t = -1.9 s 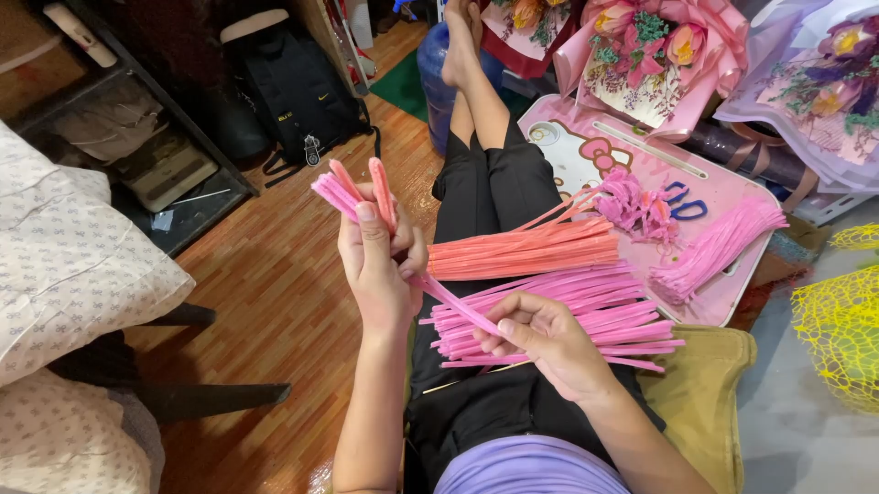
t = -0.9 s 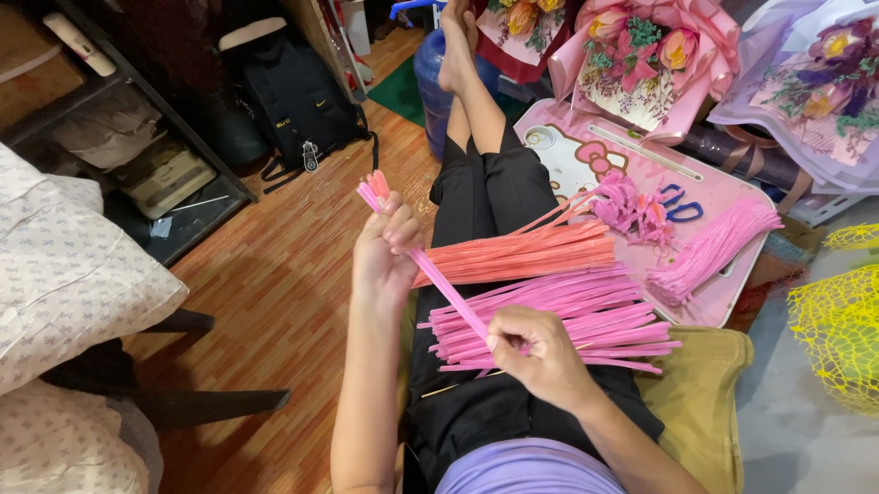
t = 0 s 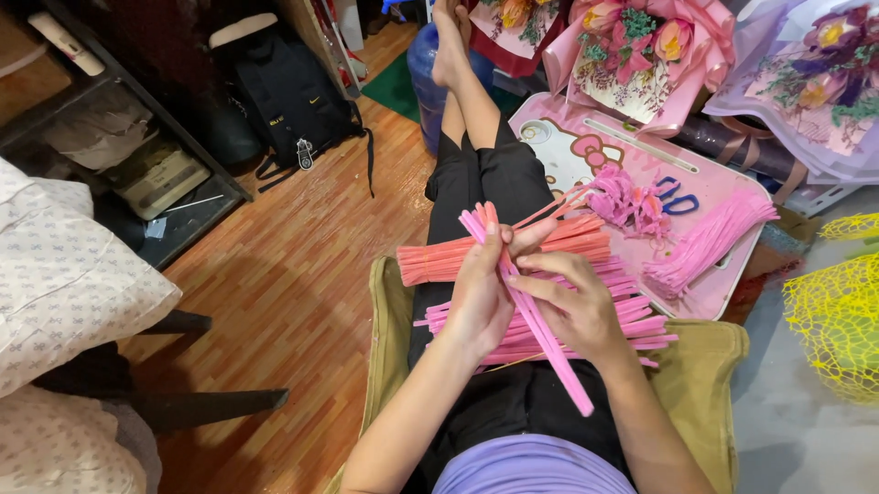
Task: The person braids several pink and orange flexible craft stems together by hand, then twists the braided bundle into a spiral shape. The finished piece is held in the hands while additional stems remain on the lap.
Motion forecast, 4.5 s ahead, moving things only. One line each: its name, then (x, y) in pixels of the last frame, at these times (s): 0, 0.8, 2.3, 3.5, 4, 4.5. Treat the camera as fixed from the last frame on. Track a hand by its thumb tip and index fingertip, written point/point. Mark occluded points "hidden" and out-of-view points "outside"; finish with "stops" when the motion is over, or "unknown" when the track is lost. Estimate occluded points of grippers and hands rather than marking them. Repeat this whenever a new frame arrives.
pink and orange pipe cleaner bundle: (514, 280) (556, 279) (555, 282) (524, 240) (558, 266) (560, 271)
left hand: (496, 222)/(509, 236) (560, 254)/(562, 256) (546, 269)/(552, 286) (528, 233)/(511, 219) (556, 253)/(546, 254) (563, 259)/(553, 257)
right hand: (524, 287)/(510, 279) (560, 297)/(551, 288) (556, 275)/(573, 262) (575, 262)/(571, 258) (568, 259)/(562, 270) (564, 266)/(562, 276)

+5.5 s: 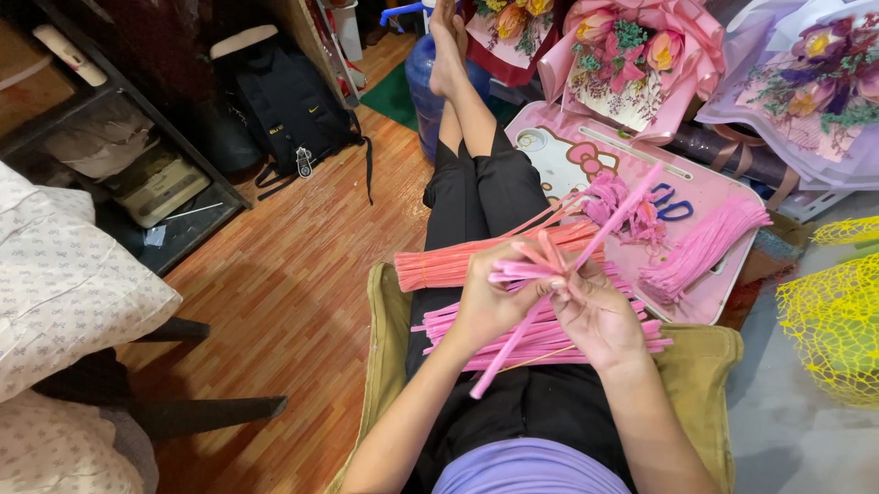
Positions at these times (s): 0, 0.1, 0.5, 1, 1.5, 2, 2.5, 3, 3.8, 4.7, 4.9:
pink and orange pipe cleaner bundle: (560, 274) (568, 261) (555, 252) (543, 250) (528, 239) (525, 246) (526, 249) (509, 243) (515, 251) (519, 239) (527, 249)
left hand: (574, 281)/(561, 275) (563, 263)/(571, 242) (567, 247)/(568, 245) (561, 255)/(558, 258) (535, 243)/(535, 242) (529, 244)/(533, 250) (533, 250)/(534, 257) (516, 244)/(518, 253) (521, 248)/(524, 260) (523, 241)/(523, 244) (537, 250)/(533, 265)
right hand: (565, 277)/(567, 254) (584, 268)/(586, 253) (553, 259)/(559, 251) (539, 236)/(555, 206) (567, 237)/(584, 215) (569, 259)/(595, 246) (567, 265)/(565, 253) (550, 257)/(558, 258) (572, 238)/(567, 223) (573, 255)/(571, 263) (585, 239)/(582, 247)

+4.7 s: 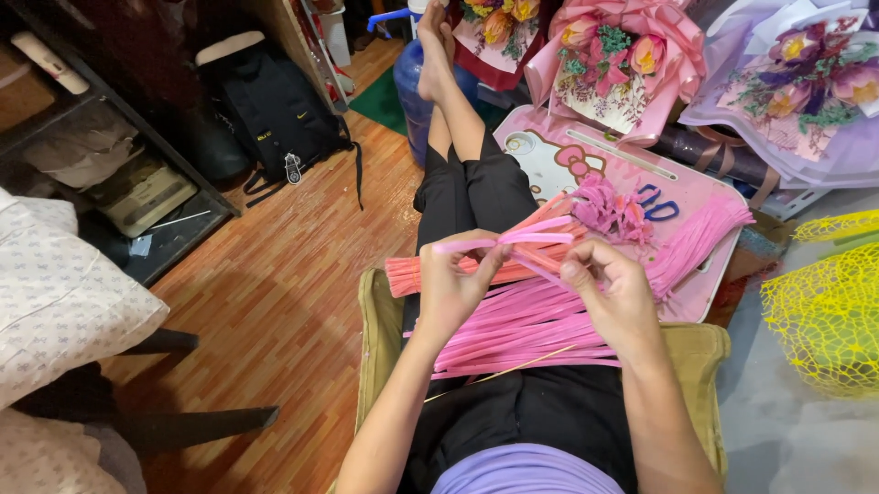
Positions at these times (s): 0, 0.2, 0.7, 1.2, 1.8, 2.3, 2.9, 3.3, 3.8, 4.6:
pink and orange pipe cleaner bundle: (508, 244) (517, 254) (511, 264) (513, 262) (511, 264) (512, 258) (533, 285) (477, 231) (411, 204) (389, 199)
thin wooden skewer: (505, 370) (505, 370) (505, 370) (505, 370) (505, 370) (505, 370) (505, 370) (505, 370) (480, 379) (592, 272)
left hand: (512, 247)/(512, 249) (526, 255)/(523, 271) (515, 262)/(517, 274) (517, 257)/(519, 270) (513, 260)/(518, 273) (515, 255)/(516, 276) (533, 291)/(530, 299) (479, 232)/(486, 236) (412, 202)/(409, 197) (390, 200)/(398, 205)
right hand: (562, 260)/(560, 267) (573, 243)/(571, 251) (578, 237)/(574, 247) (572, 247)/(577, 255) (563, 259)/(577, 275) (565, 267)/(577, 273) (561, 220)/(564, 237) (553, 240)/(531, 222) (543, 362)/(532, 352) (605, 288)/(589, 280)

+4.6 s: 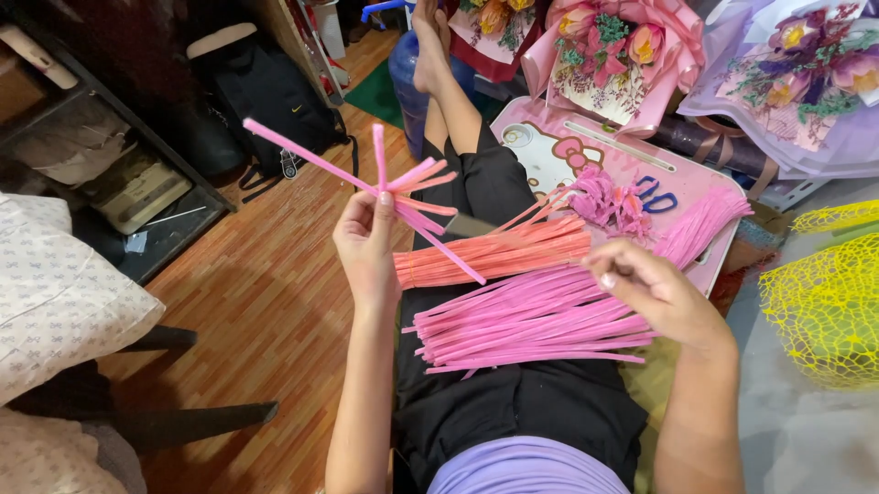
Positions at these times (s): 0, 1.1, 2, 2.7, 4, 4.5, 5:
pink and orange pipe cleaner bundle: (386, 192) (488, 247) (496, 261) (503, 272) (451, 242) (518, 269) (506, 264)
thin wooden skewer: (593, 263) (711, 161) (655, 246) (631, 247) (576, 327) (649, 221) (647, 237)
left hand: (387, 193)/(395, 198) (494, 252)/(494, 249) (493, 273)/(498, 267) (495, 284)/(501, 280) (452, 238)/(459, 240) (508, 273)/(506, 286) (506, 265)/(500, 273)
right hand: (604, 280)/(588, 272) (648, 236)/(647, 214) (652, 246)/(637, 217) (626, 246)/(635, 227) (539, 336)/(544, 357) (609, 191)/(609, 194) (599, 237)/(614, 255)

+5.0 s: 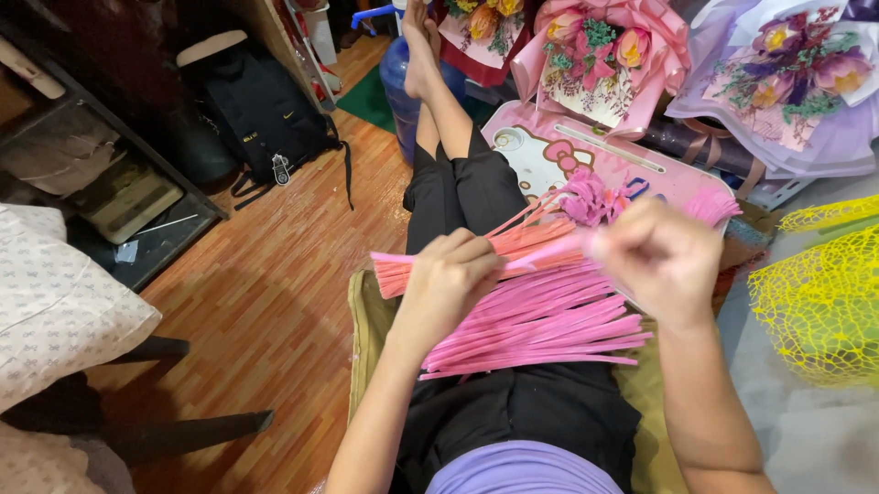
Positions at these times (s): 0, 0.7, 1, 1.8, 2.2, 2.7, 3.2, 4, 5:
pink and orange pipe cleaner bundle: (500, 265) (486, 256) (502, 270) (484, 253) (513, 266) (515, 267) (511, 269) (521, 285) (515, 258)
thin wooden skewer: (637, 235) (636, 257) (632, 263) (619, 282) (616, 241) (596, 260) (650, 261) (624, 264) (590, 257)
left hand: (500, 266)/(494, 274) (490, 253)/(489, 270) (496, 263)/(493, 276) (479, 251)/(482, 259) (507, 272)/(507, 275) (507, 277)/(503, 281) (499, 259)/(497, 267) (520, 283)/(519, 287) (515, 265)/(510, 261)
right hand: (590, 237)/(605, 254) (555, 242)/(558, 247) (560, 291)/(570, 302) (543, 275)/(540, 272) (571, 239)/(571, 233) (568, 249)/(574, 244) (570, 284)/(569, 282) (565, 299)/(566, 294) (562, 253)/(568, 249)

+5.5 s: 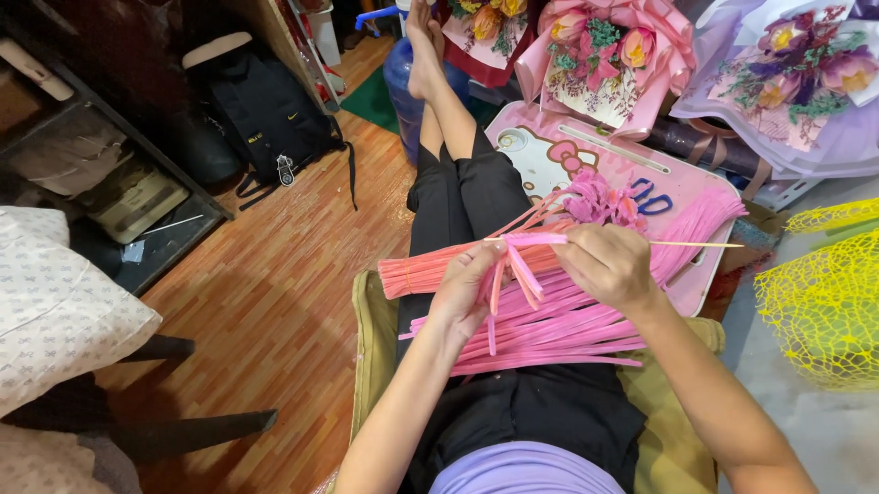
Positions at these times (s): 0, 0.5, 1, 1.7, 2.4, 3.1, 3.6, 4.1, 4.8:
pink and orange pipe cleaner bundle: (511, 248) (508, 248) (507, 248) (497, 236) (417, 217) (439, 224) (448, 221) (454, 232) (446, 228)
thin wooden skewer: (615, 243) (609, 232) (593, 226) (591, 211) (589, 255) (584, 245) (581, 241) (570, 237) (543, 315)
left hand: (507, 245)/(509, 249) (506, 244)/(506, 257) (503, 247)/(498, 256) (490, 234)/(492, 236) (412, 222)/(406, 198) (431, 229)/(425, 209) (448, 227)/(444, 197) (461, 229)/(448, 232) (456, 224)/(445, 230)
right hand: (558, 238)/(563, 252) (561, 236)/(561, 243) (547, 233)/(549, 230) (552, 216)/(555, 218) (585, 259)/(591, 234) (583, 237)/(588, 213) (577, 235)/(584, 217) (567, 229)/(572, 222) (509, 340)/(516, 347)

